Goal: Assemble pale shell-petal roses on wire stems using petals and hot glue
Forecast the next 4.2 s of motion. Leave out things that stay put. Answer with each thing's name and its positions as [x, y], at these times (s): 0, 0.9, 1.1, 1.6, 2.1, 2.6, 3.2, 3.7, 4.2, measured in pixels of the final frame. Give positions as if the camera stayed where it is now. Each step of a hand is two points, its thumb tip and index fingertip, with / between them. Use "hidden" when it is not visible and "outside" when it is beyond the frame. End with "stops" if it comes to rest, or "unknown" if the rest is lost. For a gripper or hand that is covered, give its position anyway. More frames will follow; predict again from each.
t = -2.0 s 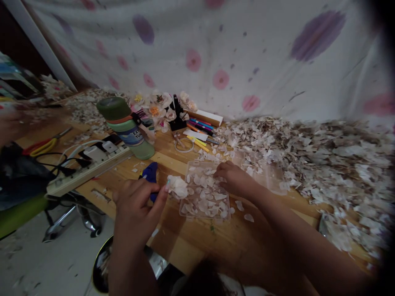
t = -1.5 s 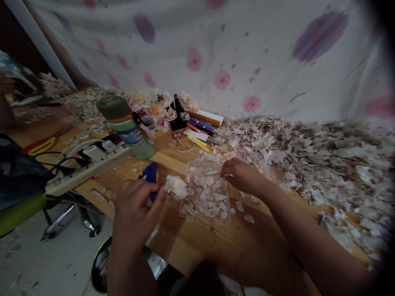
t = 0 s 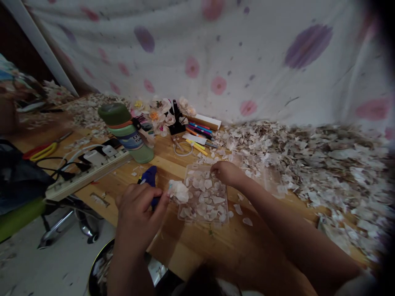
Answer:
pale shell-petal rose on wire stem: [178, 192] [167, 191] [167, 191] [164, 195] [162, 195] [161, 196] [171, 195] [346, 176] outside
small white shell petal: hidden hidden hidden hidden hidden hidden [210, 175] [390, 206] outside
left hand: [167, 191]/[162, 201] [155, 192]/[151, 201] [157, 192]/[152, 202] [151, 196]/[148, 206] [151, 198]/[146, 207] [148, 199]/[143, 208] [158, 195]/[153, 205] [314, 157]/[304, 172] [381, 198]/[367, 213]
right hand: [211, 174]/[211, 171] [212, 175]/[213, 172] [203, 176]/[203, 173] [186, 180]/[186, 174] [187, 184]/[187, 178] [197, 176]/[198, 173] [204, 176]/[207, 179] outside/[387, 209] outside

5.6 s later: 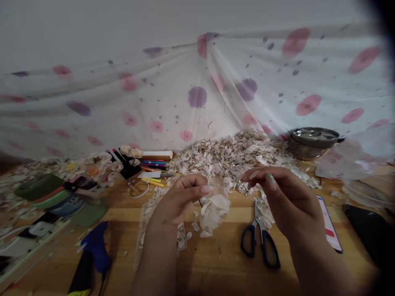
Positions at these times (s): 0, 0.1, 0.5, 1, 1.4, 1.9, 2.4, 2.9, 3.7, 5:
pale shell-petal rose on wire stem: [214, 212] [219, 214] [218, 251] [211, 249] [214, 248] [214, 218] [216, 204] [226, 234] [223, 219] [224, 222]
small white shell petal: [220, 202] [226, 205] [225, 243] [220, 243] [222, 241] [207, 205] [208, 193] [230, 237] [227, 221] [227, 227]
left hand: [211, 189]/[198, 195] [213, 191]/[197, 198] [213, 218]/[195, 231] [212, 217]/[191, 224] [213, 215]/[189, 220] [220, 193]/[208, 201] [210, 180]/[207, 197] [208, 212]/[191, 236] [205, 203]/[192, 229] [210, 198]/[195, 224]
right hand: [265, 181]/[255, 180] [265, 185]/[253, 182] [252, 251]/[247, 241] [241, 243]/[231, 245] [242, 243]/[236, 234] [246, 225]/[240, 189] [250, 214]/[248, 165] [258, 237]/[256, 234] [263, 235]/[250, 238] [257, 234]/[238, 241]

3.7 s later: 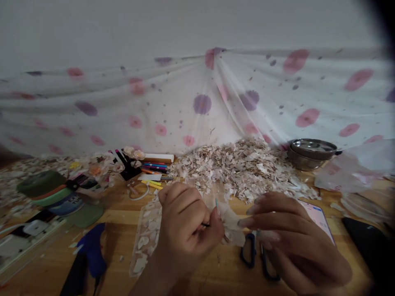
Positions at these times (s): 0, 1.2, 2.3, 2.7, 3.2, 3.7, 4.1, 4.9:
pale shell-petal rose on wire stem: [229, 224] [230, 227] [231, 225] [233, 226] [234, 233] [233, 229] [232, 226] [231, 226]
small white shell petal: [233, 225] [233, 231] [234, 227] [236, 225] [236, 234] [236, 231] stops
left hand: [211, 207]/[199, 232] [215, 203]/[201, 227] [214, 202]/[205, 222] [215, 201]/[206, 219] [218, 202]/[206, 219] stops
right hand: [267, 241]/[258, 242] [262, 240]/[244, 246] [259, 240]/[245, 245] [263, 236]/[249, 244] [267, 236]/[248, 242] unknown

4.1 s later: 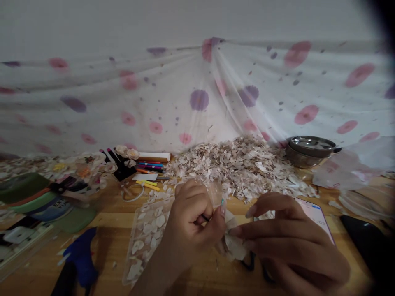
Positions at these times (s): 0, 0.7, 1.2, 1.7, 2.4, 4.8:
pale shell-petal rose on wire stem: [233, 236] [232, 236] [221, 240] [229, 228] [233, 227] [245, 282]
small white shell petal: [236, 242] [236, 241] [229, 229] [221, 208] [223, 213] hidden
left hand: [218, 205]/[201, 226] [218, 204]/[202, 226] [218, 201]/[193, 217] unknown
right hand: [273, 248]/[251, 255] [267, 244]/[246, 249] [269, 241]/[263, 227] [244, 219]/[232, 207] [245, 215]/[232, 209] outside/[244, 281]

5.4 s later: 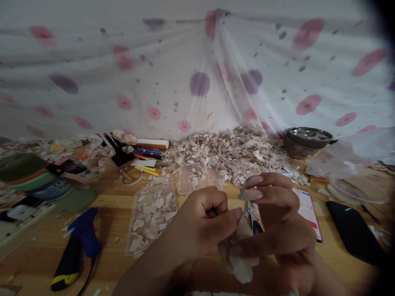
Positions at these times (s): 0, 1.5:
pale shell-petal rose on wire stem: [239, 256] [239, 215]
left hand: [244, 211]/[218, 223] [236, 195]/[238, 208]
right hand: outside/[236, 256] [261, 211]/[240, 197]

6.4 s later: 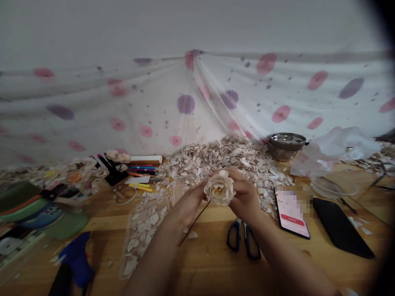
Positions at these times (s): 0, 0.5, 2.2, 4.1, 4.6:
pale shell-petal rose on wire stem: [220, 189] [218, 176] [207, 209] [197, 190] [198, 186]
right hand: [215, 188]/[214, 196] [212, 179]/[213, 185] [206, 222]/[201, 215] [203, 217]/[202, 213] [202, 226]/[205, 220]

